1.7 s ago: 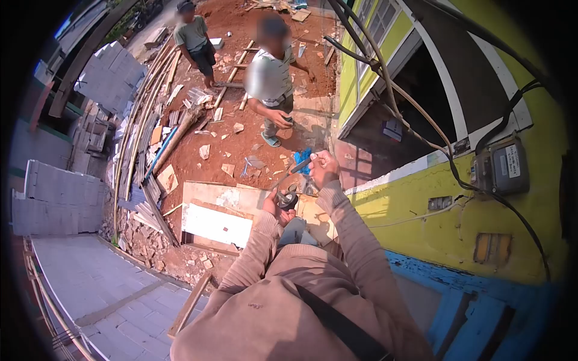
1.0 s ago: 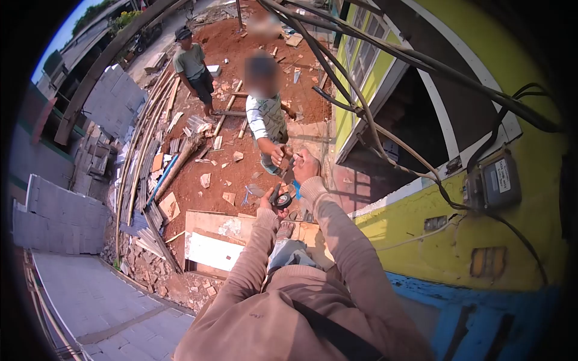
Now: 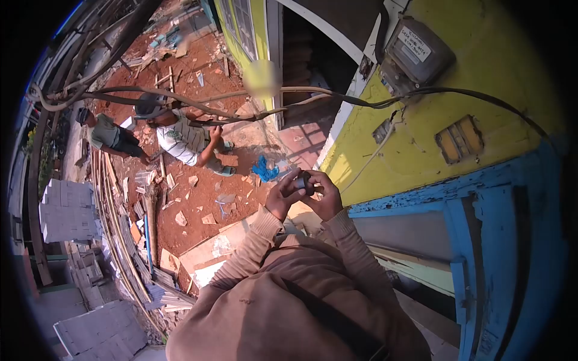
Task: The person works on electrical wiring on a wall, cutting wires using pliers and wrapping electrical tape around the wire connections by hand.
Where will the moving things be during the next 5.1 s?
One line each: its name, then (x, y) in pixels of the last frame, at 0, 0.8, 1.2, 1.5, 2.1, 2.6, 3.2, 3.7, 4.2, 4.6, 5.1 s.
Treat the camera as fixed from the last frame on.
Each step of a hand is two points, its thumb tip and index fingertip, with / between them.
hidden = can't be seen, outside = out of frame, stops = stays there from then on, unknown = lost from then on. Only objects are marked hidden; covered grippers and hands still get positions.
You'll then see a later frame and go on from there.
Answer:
black electrical tape roll: (304, 182) (381, 206) (389, 209) (392, 209) (394, 214) (391, 219) (393, 222) (395, 226) (394, 228) (394, 229) (400, 227)
left hand: (302, 192)/(299, 171) (375, 188)/(377, 186) (379, 187)/(383, 182) (385, 187)/(388, 182) (382, 190)/(386, 184) (381, 192)/(390, 187) (382, 202)/(380, 202) (385, 193)/(387, 191) (383, 206)/(382, 207) (386, 203)/(387, 203) (394, 195)/(390, 198)
right hand: (298, 197)/(309, 181) (373, 216)/(385, 212) (378, 215)/(388, 209) (380, 216)/(394, 212) (383, 221)/(399, 221) (380, 226)/(393, 224) (384, 232)/(397, 228) (383, 235)/(393, 230) (384, 239)/(394, 233) (384, 237)/(392, 234) (392, 232)/(400, 231)

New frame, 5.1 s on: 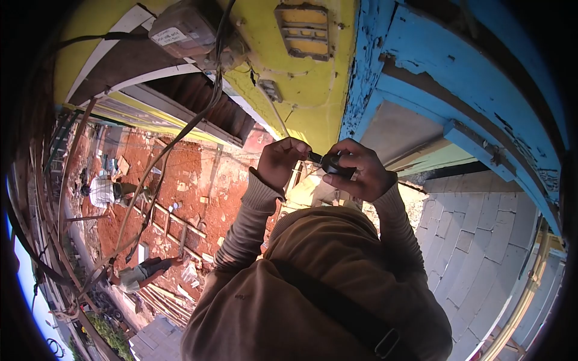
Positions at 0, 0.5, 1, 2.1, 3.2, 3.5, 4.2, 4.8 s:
black electrical tape roll: (338, 166) (337, 161) (320, 123) (259, 82) (264, 84) (261, 84) stops
left hand: (304, 146)/(307, 149) (308, 148)/(306, 139) (255, 104)/(256, 108) (244, 99)/(243, 95) (250, 92)/(251, 84) (247, 90)/(249, 86) (249, 88)/(250, 88) (235, 78)/(240, 77)
right hand: (329, 181)/(339, 171) (330, 175)/(334, 163) (325, 121)/(327, 130) (259, 83)/(263, 84) (268, 87)/(271, 82) (267, 86)/(266, 81) (266, 83)/(263, 78) (268, 85)/(261, 76)

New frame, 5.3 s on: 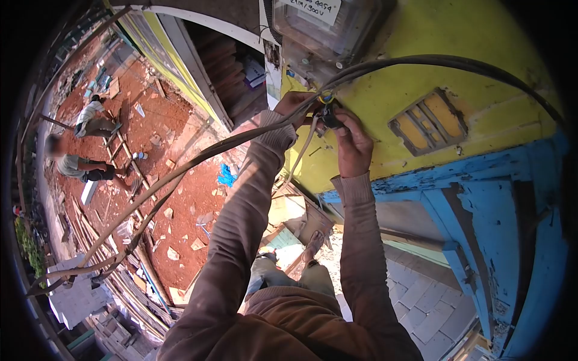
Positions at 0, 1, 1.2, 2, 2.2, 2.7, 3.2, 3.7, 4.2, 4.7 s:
black electrical tape roll: (331, 118) (333, 116) (335, 115) (343, 193) (354, 204) (377, 216) (381, 222) (379, 228) (379, 231) (380, 240)
left hand: (322, 100)/(326, 102) (315, 98)/(325, 100) (314, 97)/(325, 96) (321, 180)/(330, 174) (343, 195)/(344, 183) (356, 203)/(363, 184) (364, 217)/(373, 187) (365, 224)/(371, 188) (363, 223)/(371, 191) (359, 222)/(379, 223)
right hand: (338, 130)/(336, 117) (328, 127)/(346, 110) (331, 126)/(346, 111) (343, 213)/(351, 200) (350, 224)/(363, 212) (370, 235)/(386, 226) (382, 240)/(391, 231) (386, 242)/(392, 235) (385, 245)/(389, 239) (388, 248)/(388, 245)

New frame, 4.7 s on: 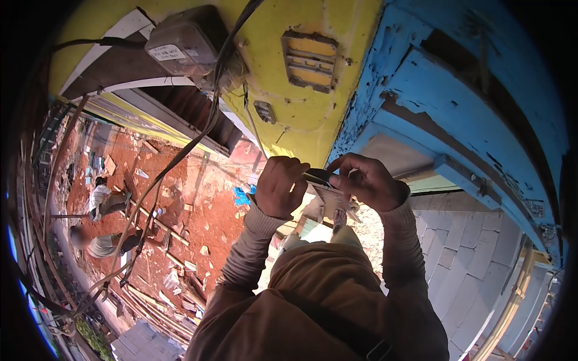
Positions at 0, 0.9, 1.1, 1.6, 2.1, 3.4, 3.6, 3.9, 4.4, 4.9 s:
black electrical tape roll: (322, 178) (362, 183) (362, 181) (354, 175) (355, 184) (292, 132) (302, 140) (328, 149) (330, 158) (337, 157)
left hand: (296, 171)/(305, 163) (335, 184)/(341, 165) (332, 182)/(338, 176) (304, 179)/(305, 176) (293, 185)/(293, 182) (241, 128)/(241, 128) (247, 140)/(247, 134) (265, 153)/(264, 141) (238, 119)/(238, 112) (239, 124)/(246, 117)
right hand: (334, 182)/(339, 181) (354, 203)/(366, 182) (353, 199)/(361, 175) (339, 185)/(365, 177) (337, 185)/(343, 177) (274, 138)/(287, 128) (289, 144)/(287, 129) (312, 149)/(310, 135) (318, 158)/(319, 153) (323, 155)/(320, 152)

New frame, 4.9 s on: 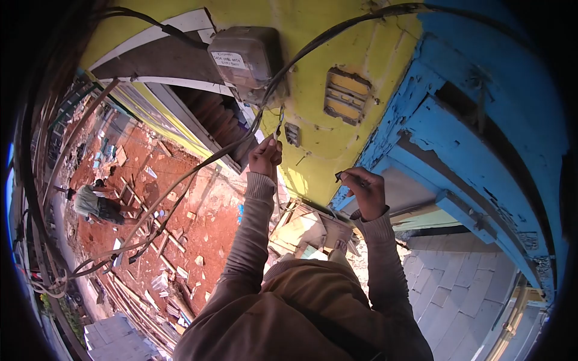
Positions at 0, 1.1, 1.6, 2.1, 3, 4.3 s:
black electrical tape roll: (356, 180) (335, 197) (296, 134) (306, 155) (373, 180) (434, 207)
left hand: (272, 140)/(278, 135) (271, 130)/(280, 127) (266, 130)/(274, 127) (274, 146)/(285, 141) (310, 170)/(299, 153) (408, 206)/(417, 204)
right hand: (344, 177)/(342, 175) (334, 187)/(330, 184) (292, 141)/(288, 125) (301, 163)/(290, 148) (358, 188)/(362, 172) (421, 227)/(444, 197)

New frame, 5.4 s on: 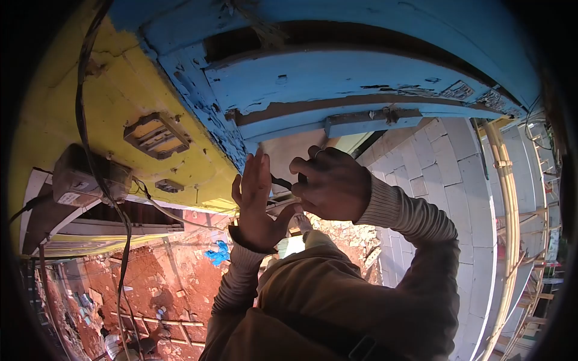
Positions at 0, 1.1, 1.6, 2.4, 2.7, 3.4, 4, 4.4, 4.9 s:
black electrical tape roll: (303, 180) (319, 140) (322, 119) (327, 111) (327, 108) (320, 107) hidden hidden hidden
strip of black tape: hidden (264, 209) (237, 234) (240, 235) (238, 233) (222, 225) (187, 223) (154, 204) (149, 198)
left hand: (300, 200)/(277, 162) (256, 212)/(258, 209) (248, 229)/(250, 227) (237, 229)/(240, 227) (234, 231)/(235, 227) (221, 229)/(219, 220) (177, 226)/(177, 216) (147, 208)/(143, 203) (145, 202)/(143, 202)
right hand: (306, 206)/(308, 191) (309, 145)/(314, 135) (299, 122)/(341, 96) (322, 123)/(327, 108) (338, 121)/(327, 104) (327, 139)/(334, 123) (196, 222)/(195, 219) (159, 204)/(162, 201) (154, 198)/(157, 194)

